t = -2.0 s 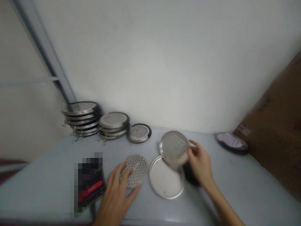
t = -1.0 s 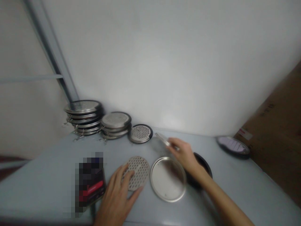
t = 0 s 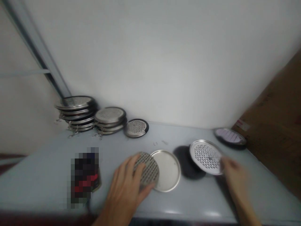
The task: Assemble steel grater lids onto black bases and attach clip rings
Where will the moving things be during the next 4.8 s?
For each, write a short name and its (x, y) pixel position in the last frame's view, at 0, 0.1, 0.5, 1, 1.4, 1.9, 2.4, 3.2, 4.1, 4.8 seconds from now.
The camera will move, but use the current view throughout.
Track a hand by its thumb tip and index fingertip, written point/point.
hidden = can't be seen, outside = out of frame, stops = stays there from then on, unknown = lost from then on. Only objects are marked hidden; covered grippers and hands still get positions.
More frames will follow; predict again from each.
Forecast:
perforated steel grater lid: (207, 157) (206, 157) (203, 157) (202, 163) (185, 183) (158, 161) (157, 173) (155, 171) (160, 178) (168, 179)
grey perforated disc: (145, 170) (153, 171) (166, 170) (158, 178) (155, 180) (155, 180) hidden hidden hidden hidden
plain round steel plate: (165, 170) (165, 170) (165, 170) (165, 170) (165, 170) (165, 170) (165, 170) (155, 189) (160, 199) hidden
round black base: (189, 163) (189, 163) (189, 163) (189, 163) (189, 163) (189, 163) (189, 163) (189, 162) (179, 182) (181, 184)
left hand: (149, 178)/(143, 165) (154, 182)/(153, 167) (163, 187)/(165, 170) (150, 208)/(158, 175) (154, 207)/(151, 164) (137, 169)/(139, 158) (144, 169)/(144, 158) (149, 196)/(150, 160) (153, 200)/(152, 164) (170, 214)/(164, 164)

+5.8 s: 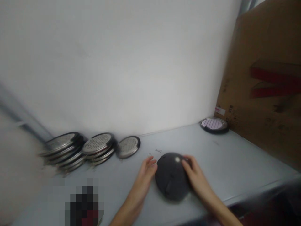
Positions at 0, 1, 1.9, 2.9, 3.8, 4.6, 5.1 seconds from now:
round black base: (173, 176) (179, 164) stops
small metal ring: (150, 155) (172, 158) (171, 170) (166, 178) (165, 182) (172, 175) (170, 179)
small metal clip: (159, 151) hidden hidden (165, 179) (163, 184) (170, 175) hidden
left hand: (154, 163)/(155, 157) (171, 159)/(168, 159) (153, 155)/(152, 155) (168, 177)/(165, 174) (161, 176)/(154, 177) (169, 174)/(174, 175) (165, 178)/(170, 183)
right hand: (183, 160)/(181, 158) (178, 163)/(176, 155) (167, 172)/(167, 176) (171, 178)/(165, 184) (170, 184)/(163, 183) (174, 176)/(170, 177) (175, 182)/(170, 184)

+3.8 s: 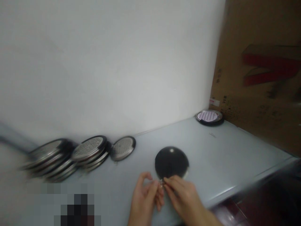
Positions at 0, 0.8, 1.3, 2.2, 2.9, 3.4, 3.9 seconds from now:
small metal ring: (162, 182) (169, 174) (168, 178) (174, 180) (182, 176) (181, 173) (183, 173)
small metal clip: (159, 185) (167, 174) hidden hidden hidden hidden hidden
left hand: (156, 177)/(150, 178) (165, 174)/(170, 174) (163, 178)/(167, 182) (171, 178)/(176, 184) (176, 175)/(180, 180) stops
right hand: (166, 185)/(159, 184) (170, 175)/(166, 176) (172, 181)/(167, 184) (183, 184)/(174, 184) (188, 178)/(182, 179) (186, 175)/(183, 178) (188, 175)/(184, 178)

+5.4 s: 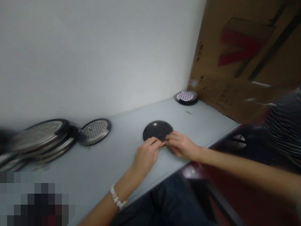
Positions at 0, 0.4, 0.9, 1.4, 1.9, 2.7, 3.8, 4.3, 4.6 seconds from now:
perforated steel grater lid: hidden hidden (130, 130) (93, 131) stops
round black base: (158, 134) (156, 133) (135, 129) (102, 125) stops
perforated steel grater lid: hidden hidden hidden hidden (185, 95) (131, 142) (107, 166) (98, 170) (98, 170)
purple perforated disc: (186, 96) (186, 96) (186, 96) (186, 96) (185, 95) (138, 140) (119, 164) (102, 163) (96, 159)
round black base: (188, 100) (188, 100) (188, 100) (188, 100) (187, 99) (151, 138) (162, 135) (152, 140) (153, 140)
left hand: (159, 146)/(162, 147) (162, 147)/(164, 140) (125, 135)/(119, 131) (96, 139)/(92, 134) (103, 154)/(101, 148) (127, 165)/(123, 155) (127, 175)/(117, 152) (102, 181)/(116, 151) (100, 169)/(114, 153)
right hand: (169, 145)/(164, 148) (172, 143)/(167, 146) (147, 165)/(127, 167) (173, 145)/(165, 145) (191, 105)/(191, 99) (164, 139)/(161, 133) (163, 138)/(163, 130) (160, 145)/(160, 139) (162, 143)/(162, 141)

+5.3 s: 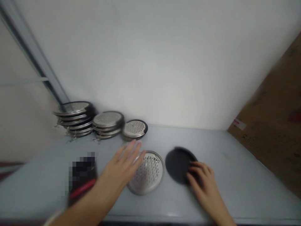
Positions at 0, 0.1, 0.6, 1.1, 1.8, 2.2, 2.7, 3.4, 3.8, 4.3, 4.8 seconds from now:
perforated steel grater lid: (147, 171) (147, 171) (147, 171) (155, 177) (147, 182) (169, 159) (161, 142) (193, 141) (197, 144) (195, 144) (193, 145)
purple perforated disc: (130, 153) (132, 156) (143, 177) (119, 166) (123, 164) (131, 159) (125, 163) (127, 160) (135, 166) (142, 171) (146, 174)
left hand: (129, 163)/(147, 155) (127, 163)/(145, 155) (135, 190)/(144, 160) (122, 173)/(121, 157) (128, 195)/(132, 181) (139, 194)/(136, 188) (130, 182)/(131, 170) (131, 167)/(128, 149) (136, 180)/(140, 155) (145, 185)/(150, 163) (147, 184)/(152, 165)
right hand: (189, 175)/(188, 171) (189, 174)/(189, 170) (165, 189)/(160, 173) (173, 190)/(170, 185) (168, 180)/(169, 179) (187, 165)/(189, 166) (169, 147)/(171, 149) (197, 152)/(196, 152) (200, 158)/(199, 158) (198, 159)/(197, 159) (197, 159)/(197, 159)

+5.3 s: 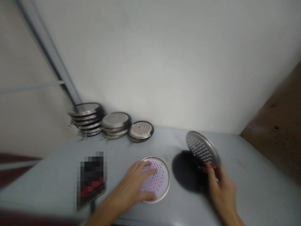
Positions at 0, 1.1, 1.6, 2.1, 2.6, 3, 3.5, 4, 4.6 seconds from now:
perforated steel grater lid: (203, 150) (155, 178) (151, 183) (150, 184) (151, 183) (161, 188) (166, 187) (167, 190) (186, 184)
plain round steel plate: (153, 180) (153, 180) (153, 180) (153, 180) (148, 205) hidden hidden hidden hidden
round black base: (190, 171) (190, 171) (190, 171) (190, 171) (189, 171) (179, 188) (179, 191) (179, 193) (198, 183)
left hand: (152, 200)/(157, 171) (143, 192)/(142, 164) (145, 211)/(139, 167) (144, 220)/(141, 174) (145, 212)/(143, 173) (154, 222)/(149, 175) (165, 225)/(160, 174) (156, 219)/(157, 174) (161, 163)/(168, 157)
right hand: (207, 165)/(206, 165) (169, 177)/(171, 164) (166, 176)/(166, 172) (168, 182)/(167, 172) (201, 167)/(202, 159) (184, 178)/(183, 170) (182, 182)/(182, 183) (183, 183)/(181, 176) (202, 178)/(199, 170)

